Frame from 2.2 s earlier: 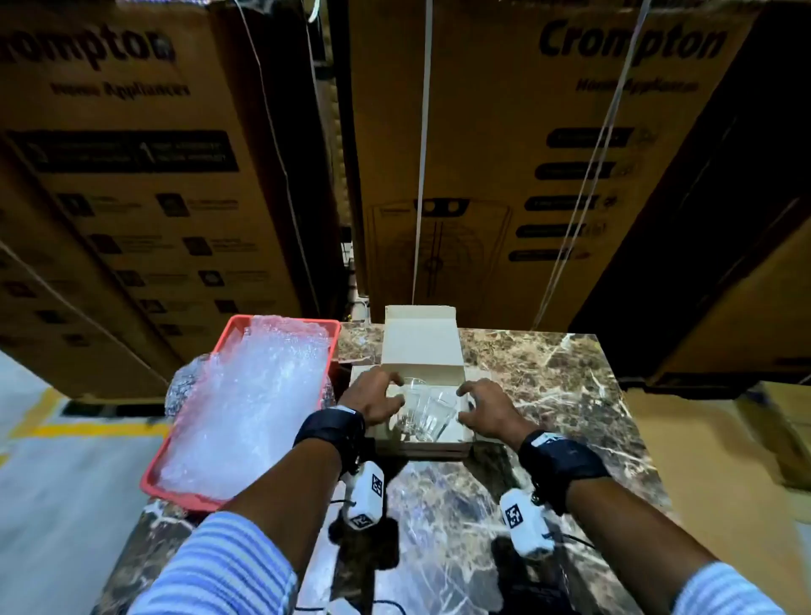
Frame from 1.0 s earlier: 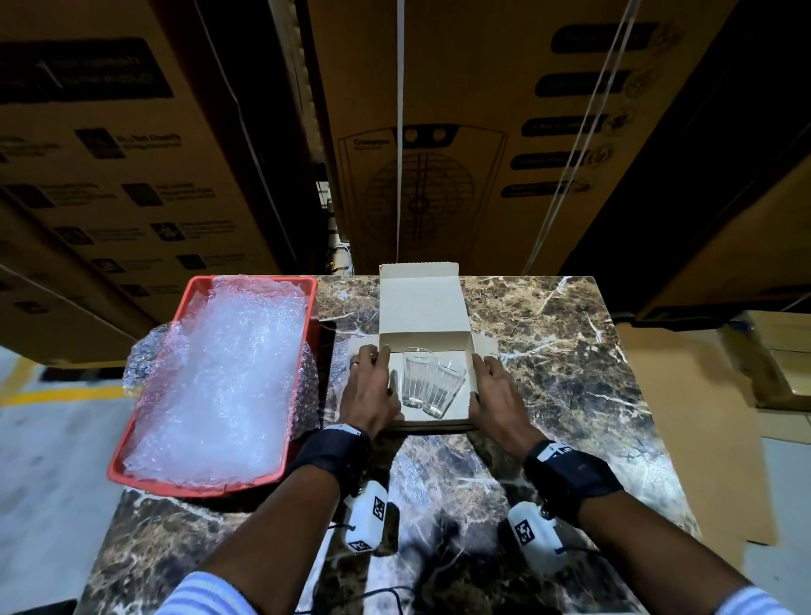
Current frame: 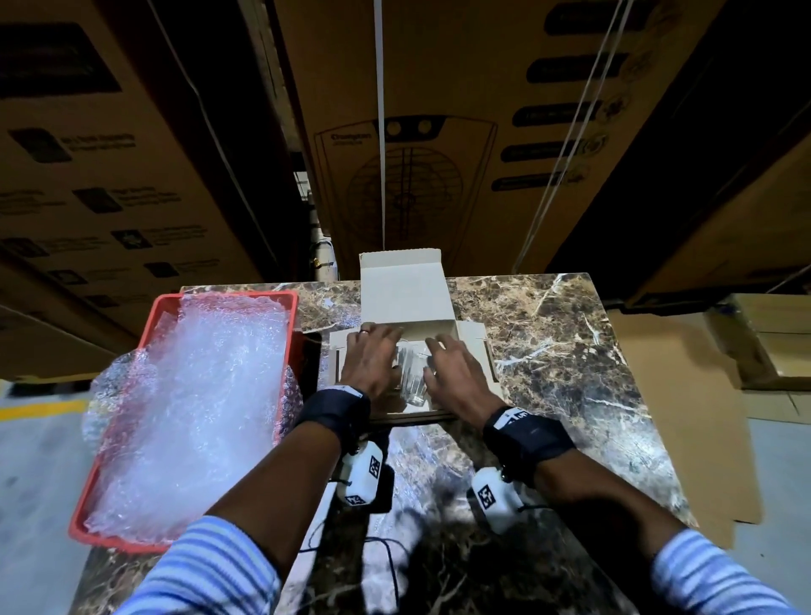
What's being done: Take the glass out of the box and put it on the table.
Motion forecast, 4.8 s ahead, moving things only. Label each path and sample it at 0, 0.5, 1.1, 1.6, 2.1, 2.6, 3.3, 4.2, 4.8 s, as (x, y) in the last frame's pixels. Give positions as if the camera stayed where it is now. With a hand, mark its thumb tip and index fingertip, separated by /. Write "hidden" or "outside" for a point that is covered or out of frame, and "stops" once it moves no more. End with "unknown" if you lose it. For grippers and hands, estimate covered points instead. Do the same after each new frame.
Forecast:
small clear drinking glass: (405, 369) (401, 370) (400, 377) (396, 376) (391, 371) (372, 449) (365, 454) hidden hidden
small clear drinking glass: (427, 382) (423, 375) (433, 368) (433, 372) (438, 366) (426, 435) (406, 436) (392, 436) (392, 436)
left hand: (399, 365)/(403, 324) (387, 369)/(400, 340) (408, 387)/(408, 367) (402, 392)/(396, 351) (402, 392)/(391, 344) (392, 469)/(371, 413) (380, 466)/(358, 423) (256, 439)/(245, 403) (190, 484)/(177, 419)
right hand: (427, 367)/(428, 339) (432, 365)/(434, 349) (440, 380)/(435, 370) (428, 387)/(425, 339) (433, 387)/(432, 335) (431, 463)/(418, 409) (408, 464)/(396, 419) (293, 439)/(288, 412) (276, 409)/(264, 401)

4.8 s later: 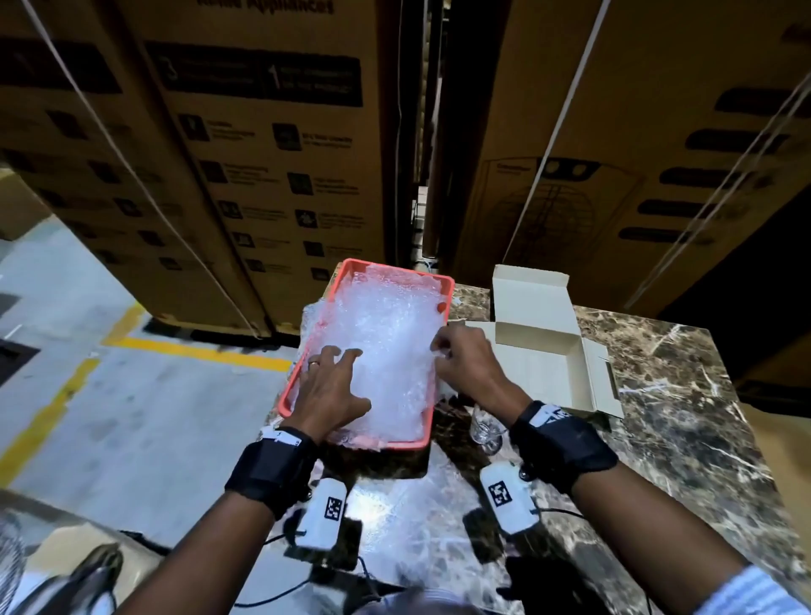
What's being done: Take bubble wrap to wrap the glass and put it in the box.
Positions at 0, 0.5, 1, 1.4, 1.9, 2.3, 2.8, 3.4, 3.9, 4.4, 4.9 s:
bubble wrap sheet: (378, 353) (374, 345) (377, 341) (365, 336) (454, 325) (591, 415) (683, 490) (684, 521) (687, 515) (675, 527) (681, 528)
left hand: (362, 403)/(357, 351) (415, 398)/(394, 369) (372, 323)/(360, 340) (339, 325)/(324, 326) (424, 333)/(419, 353) (572, 431)/(579, 404) (628, 496)/(636, 486) (627, 499)/(618, 480) (666, 524)/(670, 494) (622, 553)/(648, 510) (636, 535)/(637, 497)
right hand: (445, 359)/(433, 351) (433, 366)/(420, 361) (408, 385)/(400, 379) (440, 299)/(429, 305) (504, 333)/(534, 293) (643, 424)/(642, 358) (789, 445)/(760, 449) (762, 509)/(758, 501) (774, 539)/(801, 498) (793, 536)/(802, 524) (809, 559)/outside

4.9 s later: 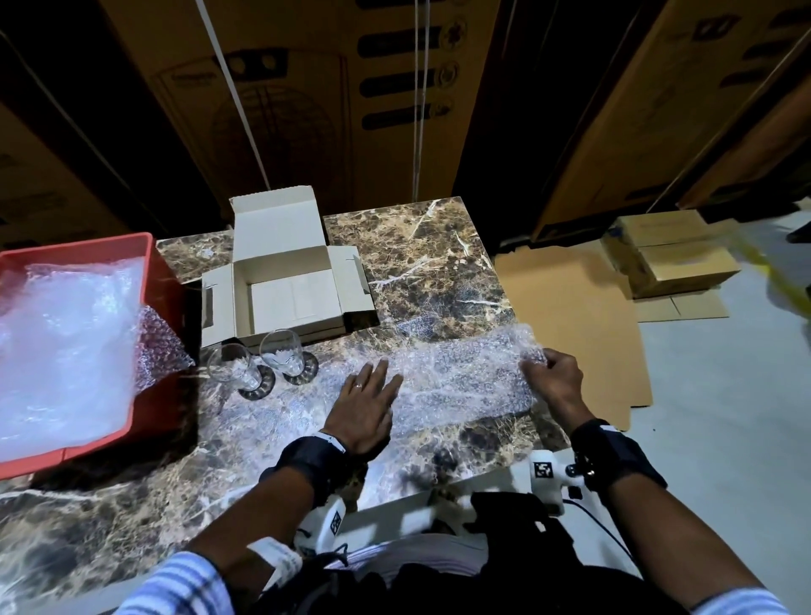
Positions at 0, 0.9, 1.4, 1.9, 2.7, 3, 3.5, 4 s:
bubble wrap sheet: (431, 383) (386, 394) (368, 394) (356, 403) (359, 397) (363, 393) stops
left hand: (393, 407)/(399, 373) (358, 421)/(350, 375) (353, 432)/(343, 382) (319, 434)/(313, 395) (333, 418)/(336, 372) (338, 434)/(333, 383) (342, 440)/(331, 381) (347, 451)/(332, 379)
right hand: (524, 361)/(528, 373) (476, 352)/(479, 351) (361, 380)/(363, 379) (335, 394)/(336, 393) (342, 422)/(333, 405) (344, 407)/(341, 394) (355, 412)/(364, 368) (385, 393)/(404, 350)

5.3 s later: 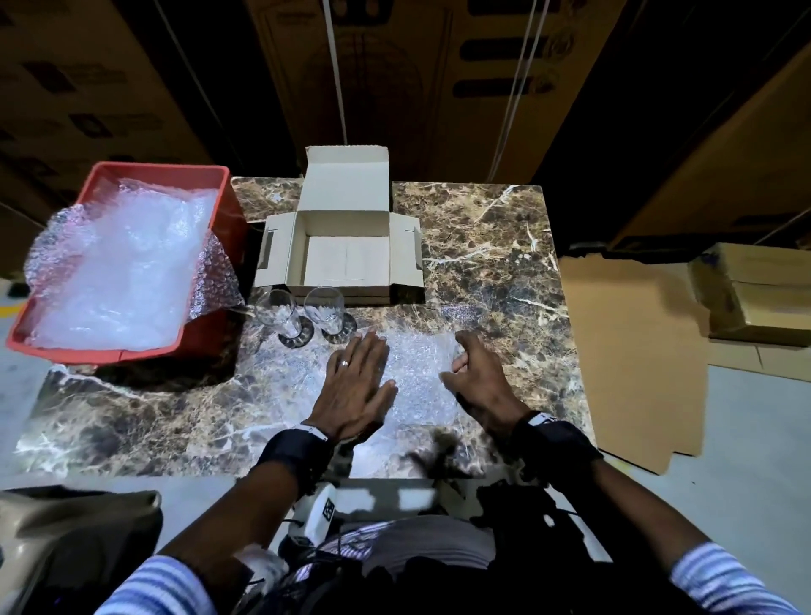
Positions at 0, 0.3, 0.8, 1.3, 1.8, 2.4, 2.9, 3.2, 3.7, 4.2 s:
bubble wrap sheet: (412, 374) (433, 368) (457, 292) (410, 226) (357, 209) (335, 233) (333, 241) (334, 246) (340, 249) (340, 250)
left hand: (393, 381)/(383, 340) (403, 367)/(388, 322) (404, 293)/(357, 281) (374, 234)/(398, 239) (327, 211)/(298, 195) (298, 249)/(308, 217) (292, 249)/(305, 240) (304, 259)/(307, 245) (344, 268)/(343, 244) (326, 260)/(332, 231)
right hand: (443, 374)/(455, 338) (460, 354)/(463, 355) (494, 257)/(485, 259) (446, 203)/(441, 205) (417, 212)/(426, 188) (387, 238)/(381, 219) (386, 239)/(379, 237) (380, 242)/(371, 245) (356, 271)/(357, 247) (361, 287)/(364, 250)

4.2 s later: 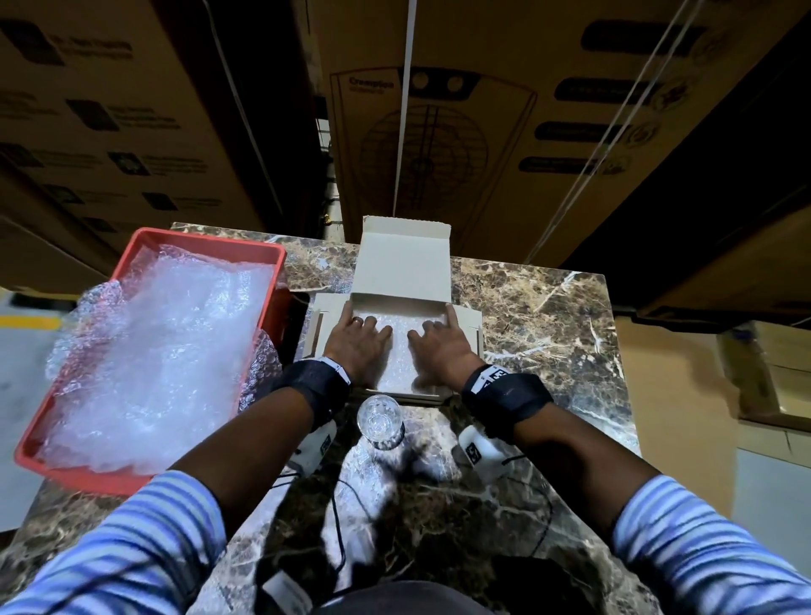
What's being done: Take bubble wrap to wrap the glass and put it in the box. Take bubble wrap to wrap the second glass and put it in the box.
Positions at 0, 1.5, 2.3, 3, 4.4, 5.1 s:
bubble wrap sheet: hidden (212, 380) (215, 377) (297, 382) (496, 498) (512, 500)
left hand: (379, 355)/(386, 319) (207, 397)/(208, 338) (134, 397)/(153, 367) (222, 372)/(222, 412) (429, 483)/(435, 479) (445, 537)/(441, 501)
right hand: (413, 383)/(416, 337) (232, 393)/(247, 331) (318, 354)/(276, 338) (418, 352)/(378, 348) (610, 439)/(587, 442) (607, 497)/(591, 512)

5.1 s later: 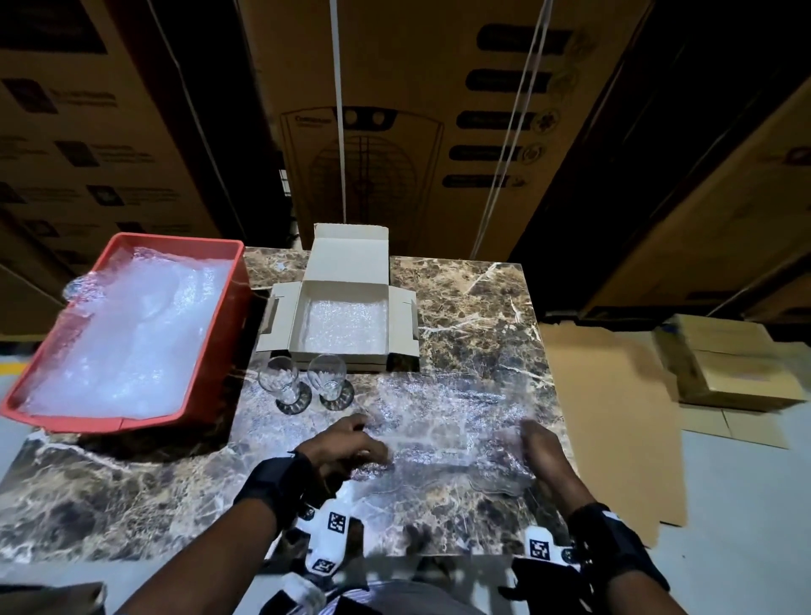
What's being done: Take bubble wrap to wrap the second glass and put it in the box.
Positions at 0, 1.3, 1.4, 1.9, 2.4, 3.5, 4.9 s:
bubble wrap sheet: (444, 431) (446, 447) (446, 448) (448, 433) (447, 426) (446, 416) (447, 425)
left hand: (385, 462)/(383, 438) (364, 532)/(367, 491) (365, 520)/(368, 492) (389, 455)/(385, 457) (385, 442)/(386, 428) (400, 425)/(385, 409) (424, 453)/(419, 411)
right hand: (521, 421)/(510, 436) (471, 536)/(467, 513) (476, 520)/(469, 512) (492, 468)/(490, 469) (525, 447)/(521, 426) (516, 386)/(522, 410) (436, 436)/(440, 404)

